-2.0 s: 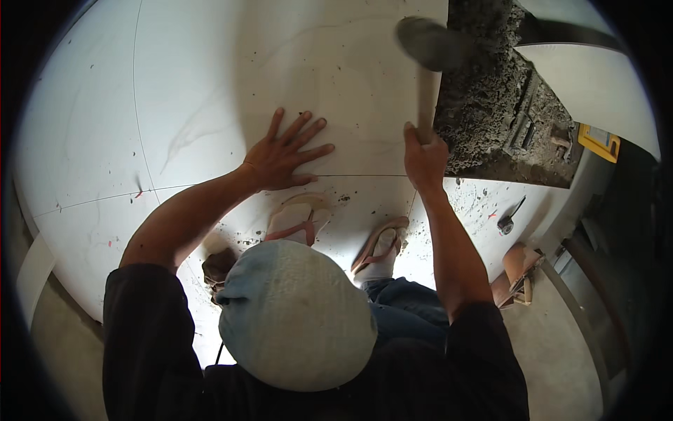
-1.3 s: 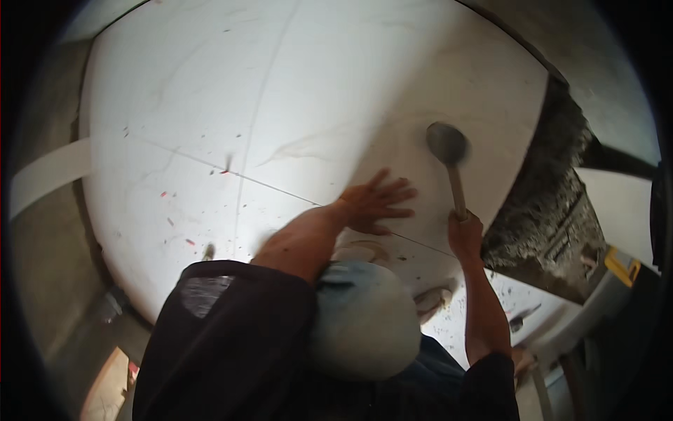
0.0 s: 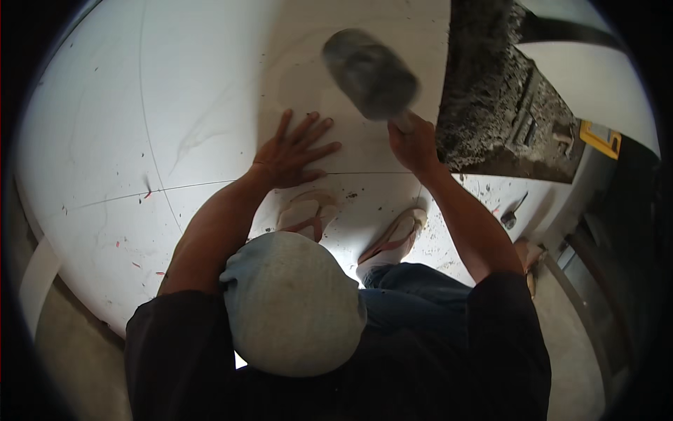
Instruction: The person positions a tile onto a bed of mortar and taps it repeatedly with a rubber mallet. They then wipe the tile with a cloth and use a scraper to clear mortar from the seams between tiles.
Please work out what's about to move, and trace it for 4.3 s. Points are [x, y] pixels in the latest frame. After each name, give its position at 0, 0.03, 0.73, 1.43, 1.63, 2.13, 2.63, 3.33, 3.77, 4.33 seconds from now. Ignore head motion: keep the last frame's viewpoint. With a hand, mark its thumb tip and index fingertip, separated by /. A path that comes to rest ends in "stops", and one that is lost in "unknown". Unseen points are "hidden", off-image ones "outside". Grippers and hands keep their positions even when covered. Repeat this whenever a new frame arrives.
rubber mallet with wooden handle: [379, 86] [361, 84] [349, 91] [341, 82] [326, 78] [361, 64] [349, 61] [398, 56] [427, 43] [410, 50]
left hand: [324, 180]/[340, 150] [324, 181]/[340, 151] [319, 177]/[336, 146] [321, 174]/[337, 146] [320, 176]/[335, 147] [326, 170]/[339, 139] [327, 170]/[341, 138] [324, 150]/[299, 109] [196, 124]/[160, 136] [299, 168]/[273, 143]
right hand: [392, 126]/[396, 122] [392, 126]/[396, 122] [403, 129]/[410, 128] [392, 120]/[396, 118] [381, 116]/[387, 111] [378, 102]/[383, 103] [383, 95]/[392, 98] [408, 105]/[415, 108] [403, 108]/[417, 119] [405, 110]/[415, 121]

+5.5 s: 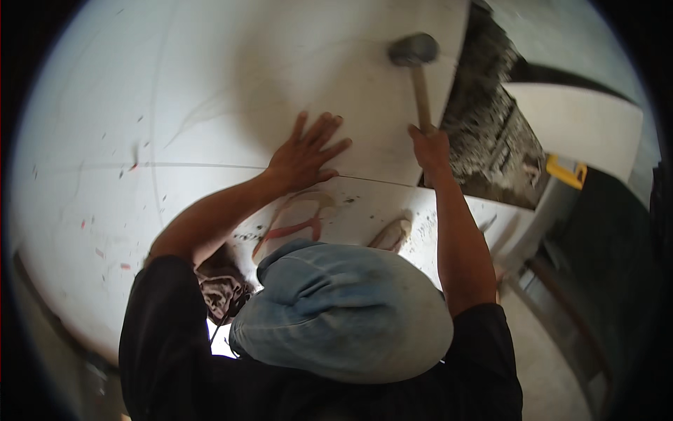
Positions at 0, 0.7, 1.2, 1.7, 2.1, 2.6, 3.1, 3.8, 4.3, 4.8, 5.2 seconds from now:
rubber mallet with wooden handle: [415, 61] [415, 78] [371, 127] [370, 128] [432, 122] [462, 128] [440, 122] [436, 36] [403, 58] [447, 53] [435, 33]
left hand: [337, 167]/[344, 132] [384, 205]/[399, 182] [277, 207]/[264, 172] [307, 224]/[325, 190] [357, 214]/[379, 192] [395, 33]/[402, 1] outside outside unknown
right hand: [415, 128]/[420, 138] [409, 143]/[414, 154] [379, 180]/[387, 185] [378, 183]/[382, 184] [411, 174]/[409, 183] [428, 168]/[421, 184] [413, 166]/[410, 181] [421, 90]/[413, 108] [405, 110]/[401, 126] [427, 104]/[427, 116] [439, 89]/[435, 99]

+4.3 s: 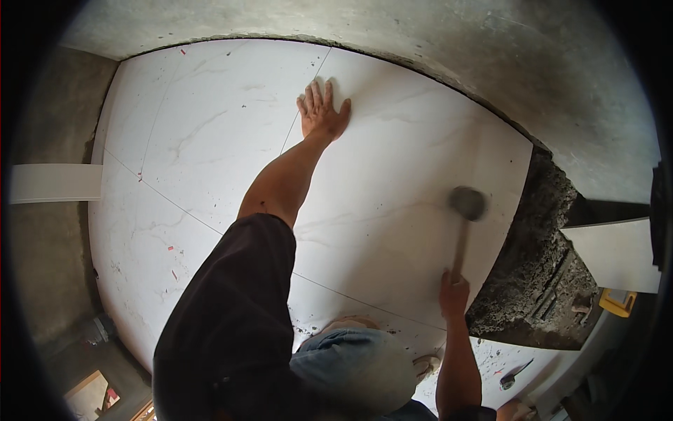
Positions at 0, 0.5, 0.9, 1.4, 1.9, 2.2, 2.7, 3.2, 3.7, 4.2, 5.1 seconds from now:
rubber mallet with wooden handle: [466, 215] [506, 207] [498, 187] [519, 162] [532, 179] [483, 175] [472, 186] [478, 185] [488, 175] [489, 193] [487, 191]
right hand: [457, 265]/[452, 277] [479, 258]/[479, 268] [493, 244]/[489, 252] [496, 225]/[496, 232] [495, 232]/[495, 238] [483, 239]/[485, 244] [472, 260]/[470, 262] [479, 259]/[478, 258] [494, 246]/[492, 249] [495, 261]/[496, 265] [499, 253]/[502, 256]

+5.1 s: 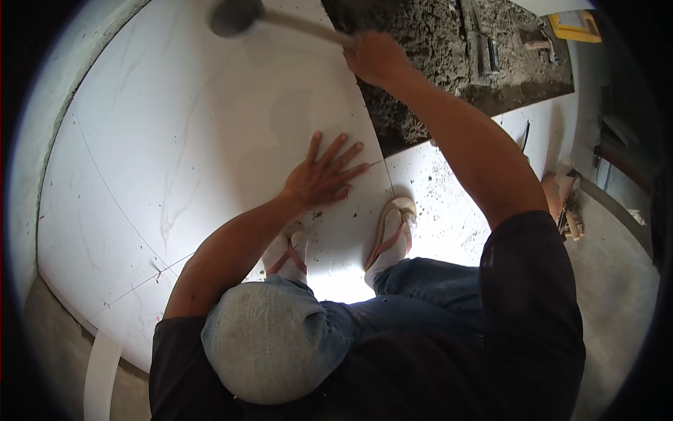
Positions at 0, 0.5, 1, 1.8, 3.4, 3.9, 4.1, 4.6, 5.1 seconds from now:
rubber mallet with wooden handle: [252, 15] [228, 8] [263, 10] [276, 90] [260, 89] [274, 87] [263, 81] [266, 109] [346, 79]
right hand: [340, 44]/[354, 44] [336, 53]/[350, 54] [339, 59]/[349, 59] [362, 98]/[369, 93] [345, 96]/[357, 94] [330, 121]/[324, 107] [304, 110]/[304, 96] [309, 129]/[315, 116] [365, 101]/[369, 92]

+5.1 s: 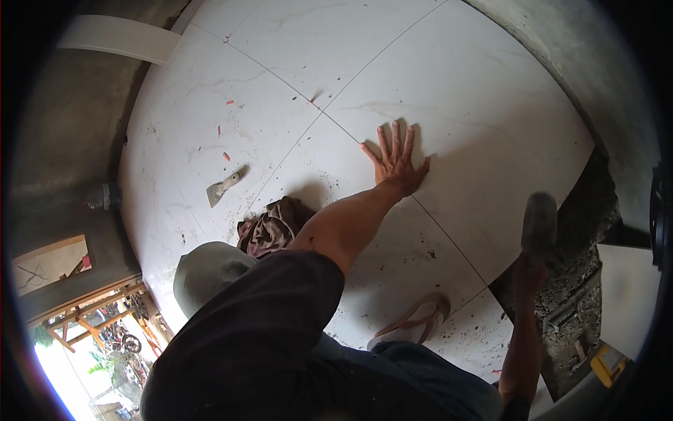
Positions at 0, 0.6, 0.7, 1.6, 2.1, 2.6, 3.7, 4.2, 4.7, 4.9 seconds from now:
rubber mallet with wooden handle: [538, 234] [520, 205] [523, 208] [520, 252] [465, 363] stops
mortar-covered flat trowel: [568, 307] [568, 307] [568, 307] [568, 307] [568, 307] [572, 301] [571, 186] [538, 213] [540, 265] [533, 254]
right hand: [519, 252]/[522, 252] [515, 240]/[520, 238] [512, 239]/[516, 237] [498, 281]/[501, 285] [449, 368]/[460, 371] [571, 305]/[573, 309] [590, 188]/[576, 189] [555, 210]/[544, 210] [548, 272]/[537, 265] [542, 260]/[532, 252]

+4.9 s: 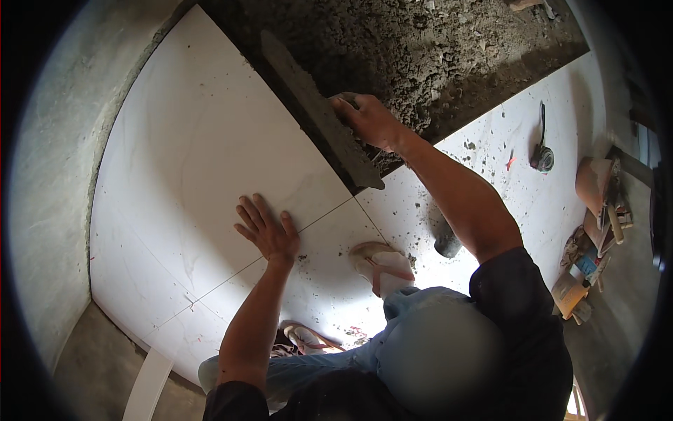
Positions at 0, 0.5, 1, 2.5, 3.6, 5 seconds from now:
rubber mallet with wooden handle: [447, 243] [447, 243] [447, 243] [447, 243] [220, 93] [244, 85]
mortar-covered flat trowel: [324, 114] [315, 128] [349, 78] [419, 29] stops
left hand: [284, 211]/[253, 196] [287, 212]/[254, 199] [334, 209]/[305, 185] [243, 116]/[205, 106] [155, 218]/[154, 237] [169, 82]/[149, 79]
right hand: [330, 103]/[328, 108] [320, 120]/[319, 121] [348, 60]/[352, 60] [453, 93]/[472, 69] [292, 128]/[314, 153] [309, 154]/[306, 150]

